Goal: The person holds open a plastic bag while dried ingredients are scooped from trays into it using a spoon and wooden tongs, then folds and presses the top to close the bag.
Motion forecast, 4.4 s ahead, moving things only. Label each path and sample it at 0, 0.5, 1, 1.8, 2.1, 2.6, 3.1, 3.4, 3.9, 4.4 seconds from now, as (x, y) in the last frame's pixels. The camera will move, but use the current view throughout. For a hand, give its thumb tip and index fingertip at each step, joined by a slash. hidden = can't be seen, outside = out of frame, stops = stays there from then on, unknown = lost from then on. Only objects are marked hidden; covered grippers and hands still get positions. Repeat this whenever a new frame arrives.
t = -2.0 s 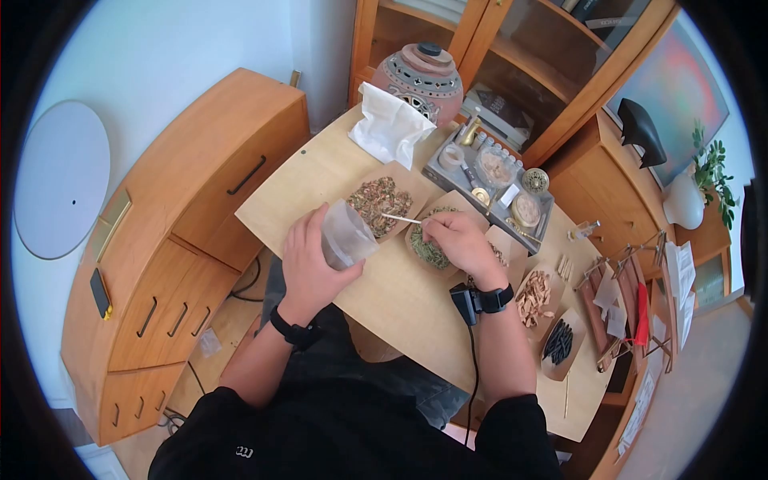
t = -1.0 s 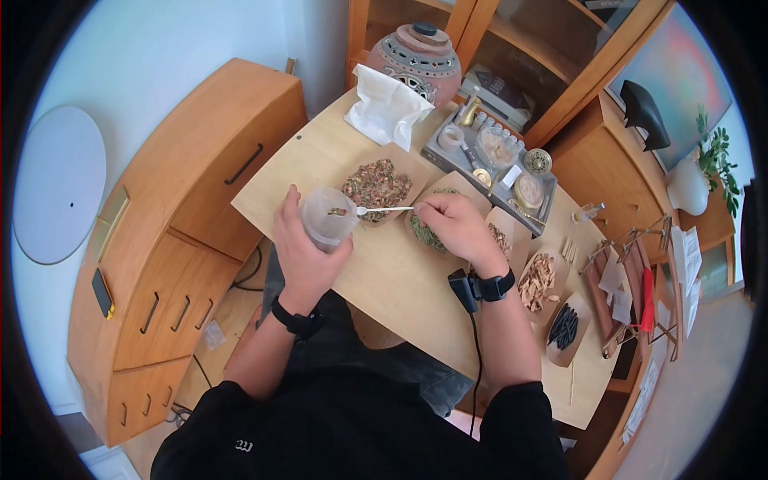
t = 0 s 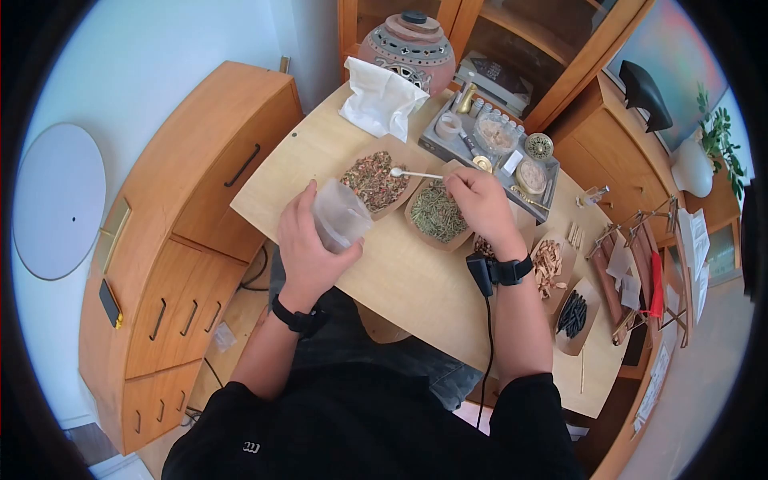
small white long-handled spoon: (419, 174) (412, 193) (394, 195) (403, 196) (390, 203) (398, 201) (395, 197) (406, 187) (397, 198) (391, 203)
right hand: (444, 185)/(445, 193) (435, 192)/(442, 212) (432, 194)/(435, 215) (432, 193)/(436, 212) (428, 192)/(432, 213) (423, 200)/(430, 220) (428, 191)/(435, 213) (436, 187)/(439, 207) (422, 196)/(427, 217) (427, 195)/(429, 217)

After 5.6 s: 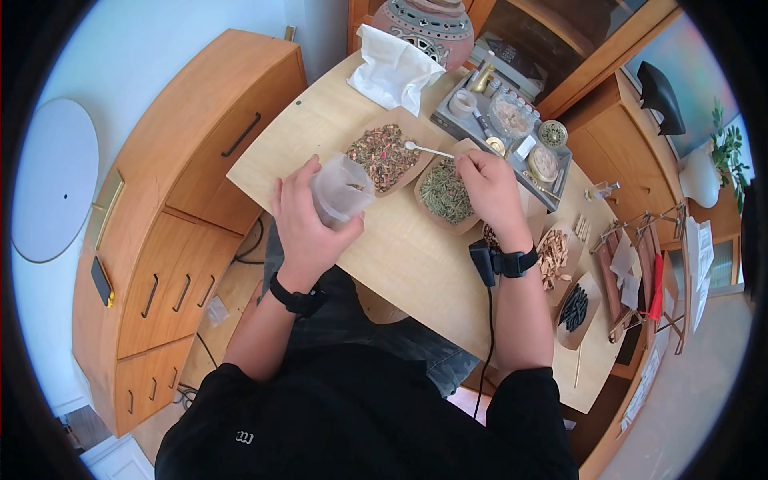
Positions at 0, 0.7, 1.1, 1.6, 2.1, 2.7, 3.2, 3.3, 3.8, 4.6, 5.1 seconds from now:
small white long-handled spoon: (432, 151) (417, 167) (426, 154) (412, 170) (413, 164) (408, 170) (417, 155) (404, 168) (425, 146) (407, 166) (411, 176)
right hand: (456, 161)/(457, 176) (446, 165)/(449, 189) (453, 163)/(454, 179) (438, 170)/(440, 194) (447, 171)/(449, 191) (438, 168)/(442, 190) (446, 166)/(444, 181) (444, 166)/(440, 179) (453, 157)/(450, 165) (441, 167)/(446, 194) (440, 176)/(446, 196)

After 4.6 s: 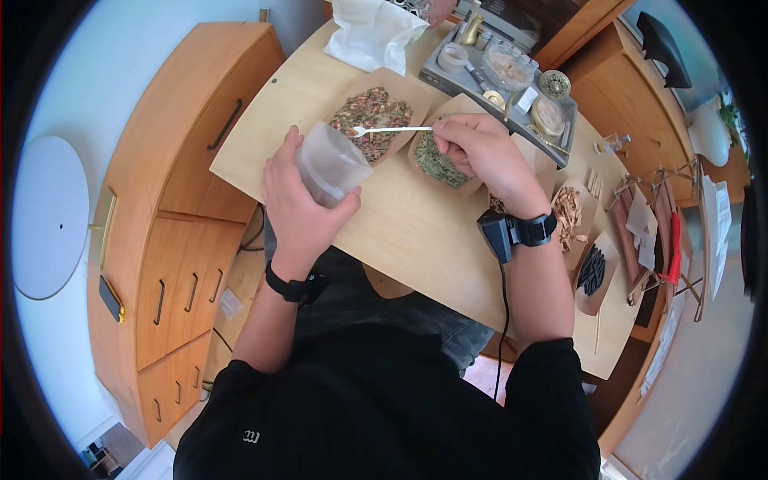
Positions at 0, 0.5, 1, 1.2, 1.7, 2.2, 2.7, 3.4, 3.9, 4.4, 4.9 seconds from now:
translucent plastic bag: (331, 164) (332, 163) (332, 163) (332, 163) (302, 169) (311, 168) (323, 165) stops
small white long-handled spoon: (395, 130) (403, 141) (394, 133) (393, 126) (397, 132) (396, 115) (419, 101) (401, 128) (428, 112) (398, 133) (402, 115)
left hand: (345, 188)/(293, 127) (346, 188)/(295, 127) (345, 188)/(295, 128) (347, 187)/(296, 130) (327, 183)/(252, 152) (332, 183)/(263, 145) (343, 186)/(287, 137) stops
right hand: (434, 127)/(443, 156) (434, 137)/(444, 159) (435, 129)/(439, 154) (433, 127)/(437, 149) (430, 129)/(436, 142) (432, 118)/(434, 133) (448, 113)/(451, 125) (435, 125)/(442, 149) (457, 114)/(464, 134) (432, 126)/(439, 151) (439, 123)/(444, 140)

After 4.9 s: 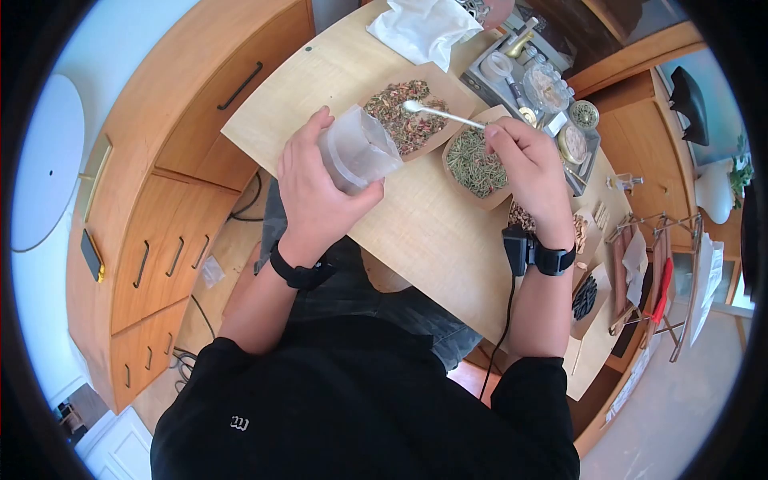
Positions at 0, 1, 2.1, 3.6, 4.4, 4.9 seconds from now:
small white long-handled spoon: (446, 115) (423, 139) (439, 134) (434, 132) (438, 146) (441, 135)
right hand: (485, 133)/(483, 150) (468, 140)/(470, 168) (471, 137)/(472, 163) (467, 135)/(470, 162) (471, 146)/(477, 171) (476, 136)/(480, 163)

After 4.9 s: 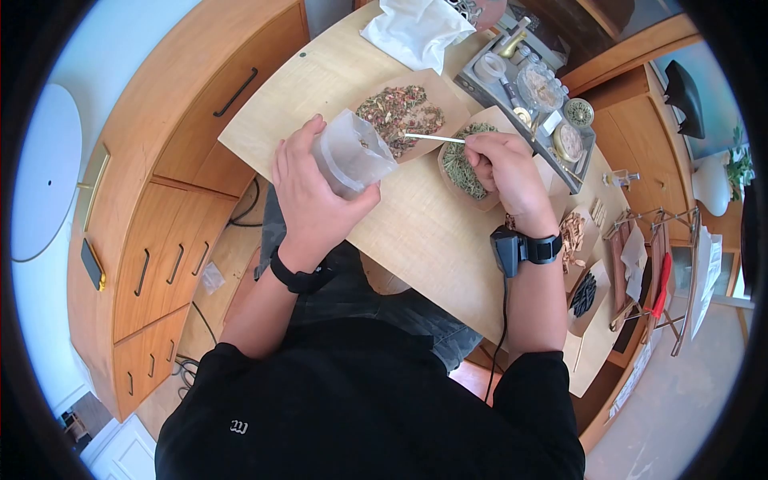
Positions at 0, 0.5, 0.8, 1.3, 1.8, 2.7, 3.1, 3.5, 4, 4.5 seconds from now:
small white long-handled spoon: (436, 138) (439, 127) (441, 136) (432, 136) (443, 139) (414, 150) (425, 136) (425, 135) (446, 124) (411, 113)
right hand: (471, 138)/(475, 165) (478, 137)/(479, 155) (472, 140)/(474, 161) (468, 138)/(472, 164) (476, 141)/(479, 166) (462, 144)/(466, 172) (459, 139)/(461, 165) (461, 137)/(465, 163) (483, 134)/(485, 155) (444, 125)/(456, 128)

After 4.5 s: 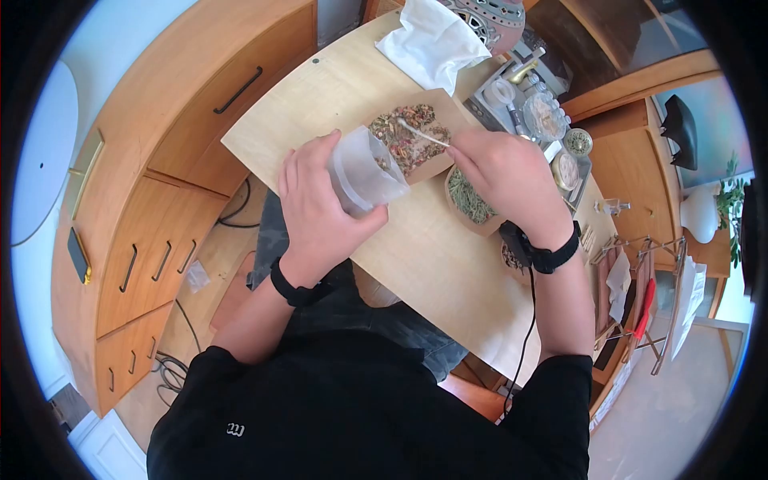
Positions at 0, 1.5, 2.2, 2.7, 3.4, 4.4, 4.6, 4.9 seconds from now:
small white long-handled spoon: (426, 137) (440, 164) (428, 174) (444, 171) (435, 168) (437, 164) (445, 153) (443, 151)
left hand: (368, 198)/(338, 134) (373, 199)/(341, 132) (368, 199)/(339, 133) (372, 199)/(342, 132) (372, 200)/(341, 132) (372, 199)/(341, 131) (369, 199)/(340, 134) (360, 198)/(321, 134)
right hand: (458, 152)/(468, 156) (471, 169)/(473, 195) (471, 184)/(468, 205) (476, 176)/(476, 201) (476, 178)/(476, 203) (475, 176)/(474, 200) (480, 174)/(475, 196) (477, 168)/(476, 190)

